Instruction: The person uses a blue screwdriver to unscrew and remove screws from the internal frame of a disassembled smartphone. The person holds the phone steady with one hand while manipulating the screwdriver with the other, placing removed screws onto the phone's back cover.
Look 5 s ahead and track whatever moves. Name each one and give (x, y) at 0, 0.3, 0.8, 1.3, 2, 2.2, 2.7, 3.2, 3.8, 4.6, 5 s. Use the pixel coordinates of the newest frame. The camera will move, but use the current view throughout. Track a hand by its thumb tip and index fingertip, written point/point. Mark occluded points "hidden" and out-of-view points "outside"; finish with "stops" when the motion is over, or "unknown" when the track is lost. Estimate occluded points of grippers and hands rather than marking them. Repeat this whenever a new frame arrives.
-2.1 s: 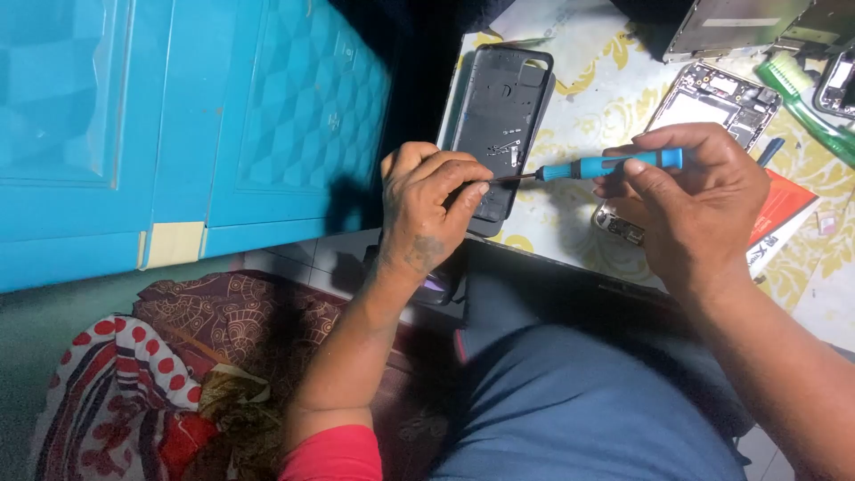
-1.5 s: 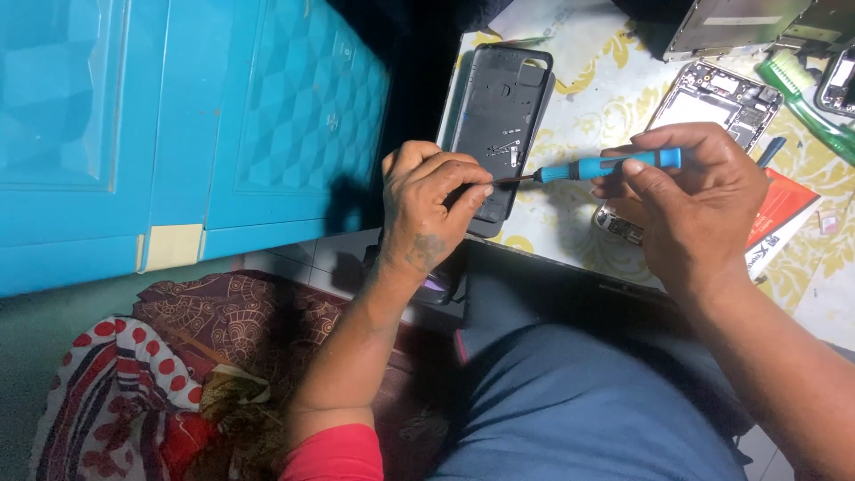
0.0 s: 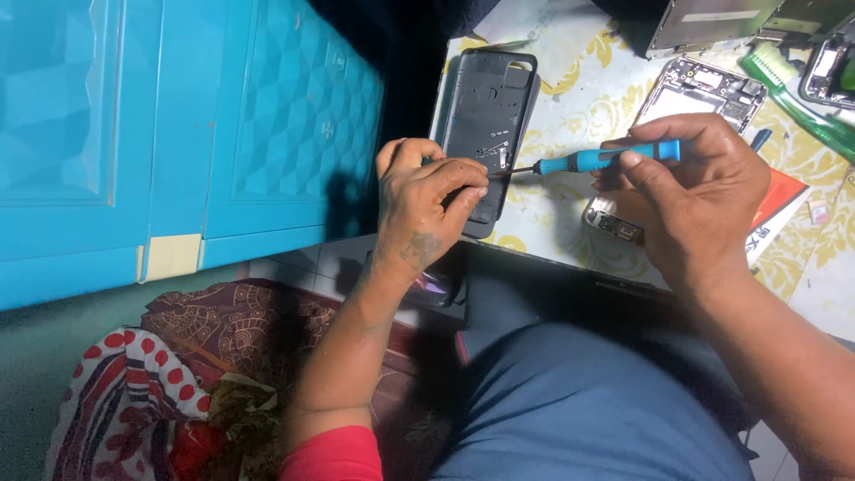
blue precision screwdriver: (588, 160) (613, 162) (833, 224) outside outside outside outside (850, 268) outside (788, 217) (774, 212)
left hand: (480, 182)/(484, 184) (477, 180)/(477, 178) (613, 235)/(615, 233) (684, 243)/(683, 239) (683, 247)/(686, 244) (684, 247)/(686, 243) (685, 246)/(688, 247) (689, 247)/(691, 243) (657, 235)/(659, 222) (676, 263)/(684, 201) (679, 261)/(682, 198)
right hand: (622, 151)/(637, 142) (651, 147)/(671, 129) outside outside outside outside outside outside outside (822, 211)/outside (798, 203)/(849, 184)

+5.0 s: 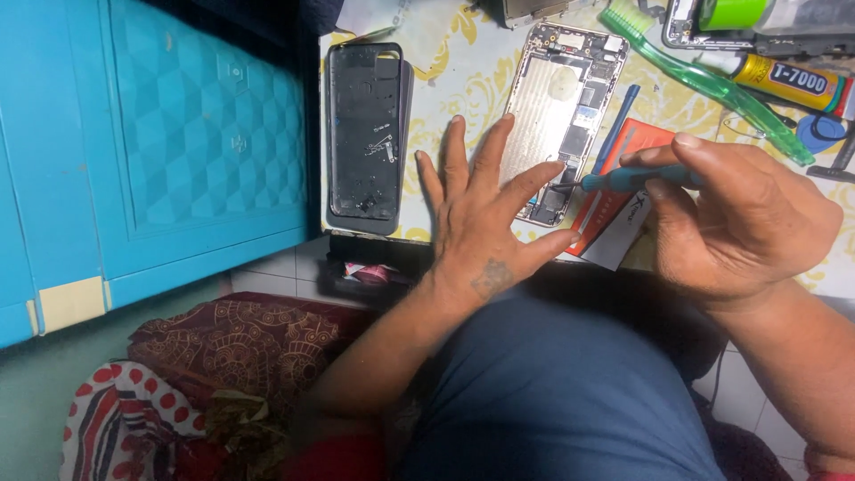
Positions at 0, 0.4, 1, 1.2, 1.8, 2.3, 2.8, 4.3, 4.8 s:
blue precision screwdriver: (628, 178) (624, 180) (639, 177) (670, 170) (757, 194) (749, 190) (738, 176) (637, 156) (626, 158)
left hand: (573, 233)/(561, 171) (571, 230)/(562, 171) (572, 229)/(561, 172) (569, 235)/(555, 175) (594, 229)/(592, 215) (584, 215)/(585, 214) (564, 198)/(555, 178) (564, 209)/(558, 176) (561, 210)/(554, 178)
right hand: (652, 164)/(682, 142) (657, 167)/(677, 145) (675, 155)/(697, 140) (710, 157)/(760, 119) (837, 191)/outside (827, 186)/outside (807, 179)/outside (672, 139)/(686, 120) (669, 135)/(669, 121)

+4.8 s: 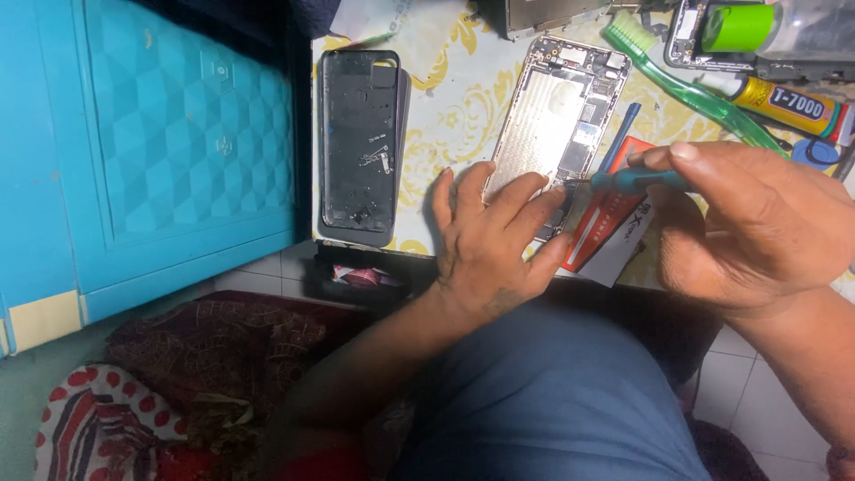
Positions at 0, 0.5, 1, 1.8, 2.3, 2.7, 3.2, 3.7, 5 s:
blue precision screwdriver: (633, 180) (634, 180) (634, 178) (661, 164) (658, 162) (648, 164) (634, 169) (630, 169) (618, 170)
right hand: (676, 157)/(680, 147) (683, 162)/(683, 143) (679, 155)/(684, 138) (698, 146)/(744, 102) (695, 148)/(738, 102) (684, 140)/(714, 106) (671, 137)/(689, 121) (670, 146)/(681, 122) (668, 164)/(658, 127)

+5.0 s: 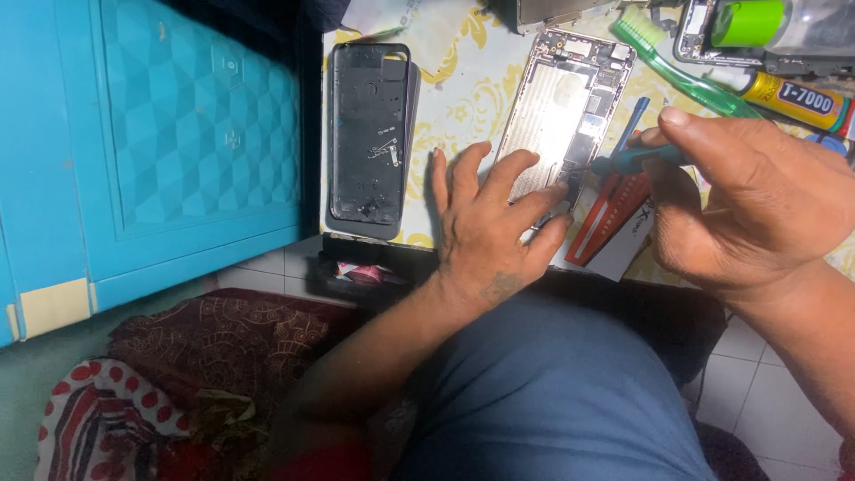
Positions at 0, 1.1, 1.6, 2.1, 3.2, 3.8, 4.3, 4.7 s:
blue precision screwdriver: (628, 160) (705, 170) (674, 152) (688, 92) (632, 114) (650, 97) (663, 97) (659, 110)
left hand: (562, 216)/(560, 193) (572, 206)/(573, 179) (553, 191)/(558, 183) (538, 131)/(542, 126) (516, 126)/(525, 119) (518, 130)/(528, 125) (518, 147)/(527, 145) (511, 163)/(516, 165)
right hand: (677, 155)/(669, 116) (745, 158)/(835, 78) (718, 133)/(790, 64) (727, 58)/outside (663, 87)/(693, 42) (682, 72)/(716, 40) (704, 66)/(753, 27) (698, 78)/(741, 40)

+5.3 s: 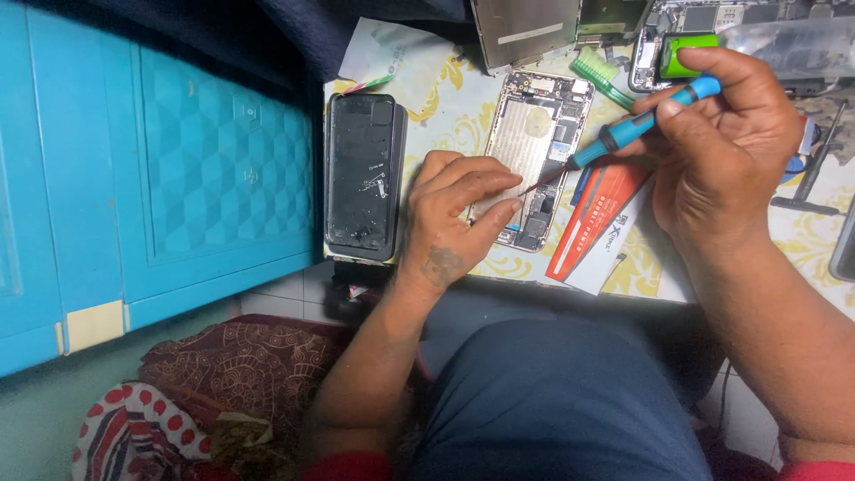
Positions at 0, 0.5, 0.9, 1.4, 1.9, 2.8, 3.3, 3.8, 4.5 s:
blue precision screwdriver: (620, 135) (622, 132) (624, 132) (632, 138) (634, 147) (635, 150) (635, 152) stops
right hand: (666, 102)/(687, 57) (663, 101)/(684, 54) (668, 99)/(687, 53) (678, 112)/(707, 58) (678, 124)/(712, 75) (678, 128)/(714, 80) (678, 128)/(716, 82) (674, 131)/(713, 85) (668, 133)/(706, 85)

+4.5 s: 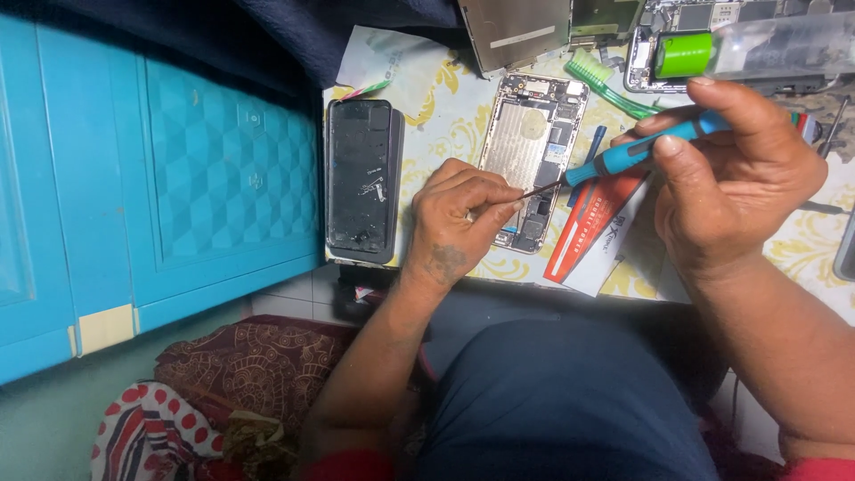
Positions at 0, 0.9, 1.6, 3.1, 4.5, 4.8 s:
right hand: (661, 134)/(699, 85) (652, 139)/(694, 84) (656, 143)/(695, 88) (685, 128)/(727, 59) (679, 131)/(721, 68) (675, 136)/(716, 73)

